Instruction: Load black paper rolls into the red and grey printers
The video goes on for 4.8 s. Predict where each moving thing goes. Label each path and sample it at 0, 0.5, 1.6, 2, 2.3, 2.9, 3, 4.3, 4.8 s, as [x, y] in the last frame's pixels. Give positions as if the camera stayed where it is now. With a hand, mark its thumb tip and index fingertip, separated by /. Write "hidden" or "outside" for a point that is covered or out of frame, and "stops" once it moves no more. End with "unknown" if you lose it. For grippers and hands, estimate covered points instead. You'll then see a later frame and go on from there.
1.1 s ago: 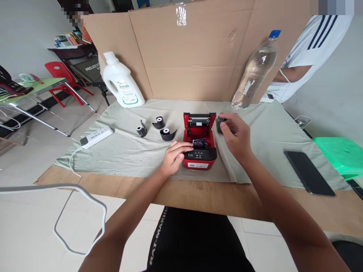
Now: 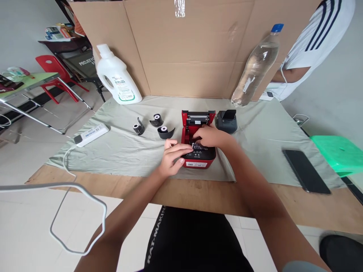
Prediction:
black paper roll: [198, 145] [195, 144] [146, 138] stops
black paper roll: [138, 128] [138, 128] [138, 128] [128, 123] [165, 107] [207, 137] [203, 132] [199, 148] [201, 149]
left hand: [184, 159]/[194, 151] [175, 149]/[181, 139] [138, 127]/[136, 126] [134, 125]/[130, 119] [169, 125]/[160, 117] [197, 143]/[195, 144] [196, 143]/[194, 144] [196, 156]/[195, 158] [199, 161]/[202, 159]
right hand: [199, 142]/[195, 146] [197, 141]/[194, 139] [154, 203]/[155, 203] [152, 194]/[153, 197] [199, 118]/[196, 123] [205, 140]/[196, 138] [202, 139]/[195, 136] [200, 133]/[198, 139] [207, 127]/[202, 126]

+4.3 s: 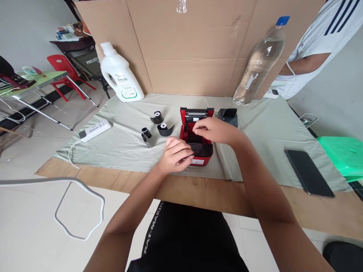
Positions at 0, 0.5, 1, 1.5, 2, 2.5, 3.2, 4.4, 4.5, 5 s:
red printer with black lid: [197, 144] [198, 144] [196, 144] [195, 143] [198, 124] [201, 109] [198, 109] stops
small grey printer: [228, 117] [228, 117] [228, 117] [228, 117] [228, 117] [228, 117] [219, 128] [198, 151] stops
black paper roll: [196, 145] [198, 146] [198, 133] [198, 133] hidden hidden hidden hidden hidden hidden
left hand: [192, 153]/[192, 155] [195, 158]/[198, 155] [181, 144]/[183, 139] [181, 141]/[180, 129] [188, 124]/[188, 112] unknown
right hand: [197, 130]/[195, 136] [205, 124]/[199, 123] [207, 141]/[201, 139] [204, 142]/[206, 125] [201, 136]/[210, 113] [205, 118]/[211, 104] [212, 136]/[230, 123] [193, 162]/[214, 139] [193, 162]/[214, 139] [192, 162]/[217, 136]

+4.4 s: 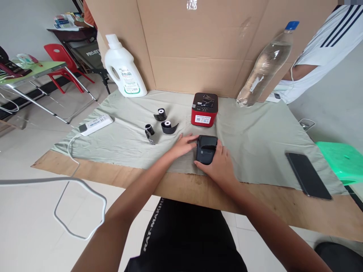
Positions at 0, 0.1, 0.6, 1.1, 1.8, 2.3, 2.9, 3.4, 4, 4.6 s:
black paper roll: hidden hidden hidden [205, 143] [206, 145] [207, 139] [196, 131] [195, 128] [196, 131] [193, 131]
left hand: [197, 144]/[203, 138] [198, 142]/[202, 136] [199, 137]/[202, 136] [197, 131]/[196, 140] [203, 152]/[205, 151] [198, 138]/[198, 135] [194, 133]/[192, 126] [193, 132]/[191, 126] [199, 141]/[193, 123] [189, 136]/[194, 121]
right hand: [196, 161]/[218, 140] [196, 161]/[218, 139] [196, 162]/[222, 136] [197, 160]/[211, 141] [211, 143]/[209, 144] [213, 139]/[211, 138] [195, 129]/[197, 127] [195, 127]/[194, 124] [201, 131]/[196, 125] [194, 136]/[192, 127]

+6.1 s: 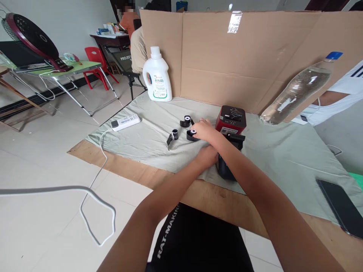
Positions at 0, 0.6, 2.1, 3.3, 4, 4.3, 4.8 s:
small grey printer: [228, 162] [232, 164] [243, 165] [242, 165] [238, 167] [238, 168] [261, 156]
black paper roll: [193, 135] [238, 136] [235, 153] [235, 159] hidden hidden hidden
left hand: [218, 153]/[222, 144] [216, 152]/[221, 140] [238, 181]/[232, 177] [239, 183]/[227, 182] [241, 188]/[228, 184] [237, 173]/[228, 172] [229, 169]/[232, 158]
right hand: [194, 135]/[193, 134] [241, 134]/[238, 117] [239, 153]/[232, 151] [242, 151]/[238, 148] [232, 159]/[230, 155] [225, 159]/[231, 156] [245, 144]/[250, 140]

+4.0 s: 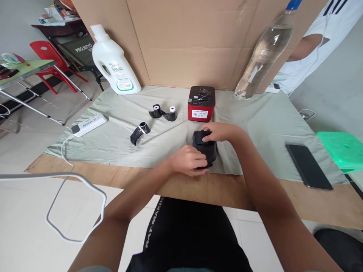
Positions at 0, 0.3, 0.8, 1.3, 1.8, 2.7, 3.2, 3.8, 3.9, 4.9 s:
red printer with black lid: [201, 104] [201, 104] [201, 104] [201, 104] [202, 103] [199, 135] [198, 136] [199, 136] [201, 137] [201, 133]
small grey printer: [205, 148] [205, 149] [227, 132] [233, 117] [239, 116] stops
left hand: [209, 168]/[199, 167] [200, 155]/[196, 156] [203, 151]/[206, 140] [203, 159]/[208, 145] [195, 112]/[191, 96] [184, 154]/[184, 136] [184, 153]/[189, 142] [182, 152]/[188, 142] [185, 147]/[188, 137] [192, 148]/[198, 148]
right hand: [203, 142]/[202, 137] [195, 143]/[203, 138] [213, 124]/[220, 118] [222, 110]/[229, 105] [199, 109]/[212, 95] [199, 149]/[216, 128] [209, 144]/[209, 135] [210, 142]/[210, 133] [211, 142]/[210, 133] [212, 103]/[214, 85]

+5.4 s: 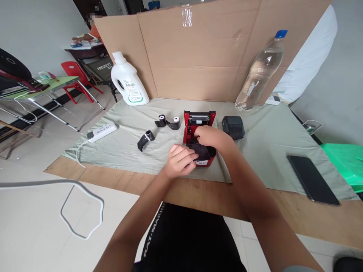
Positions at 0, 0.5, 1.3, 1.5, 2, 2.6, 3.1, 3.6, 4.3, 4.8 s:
black paper roll: [199, 147] [198, 143] [184, 136] [182, 134] [180, 132] [174, 130] [174, 132] [157, 123] [168, 130] [168, 130]
left hand: [192, 158]/[198, 157] [176, 152]/[183, 144] [179, 141]/[176, 131] [177, 137]/[177, 131] [179, 137]/[175, 130] [176, 136]/[169, 129] [178, 139]/[170, 132] [164, 125]/[159, 118] [165, 127]/[160, 117] [149, 130]/[145, 125]
right hand: [202, 139]/[199, 144] [200, 139]/[198, 142] [184, 129]/[182, 133] [185, 134]/[178, 128] [183, 129]/[176, 124] [179, 130]/[177, 121] [177, 134]/[174, 123] [155, 181]/[137, 174] [158, 181]/[145, 176] [158, 171]/[148, 167]

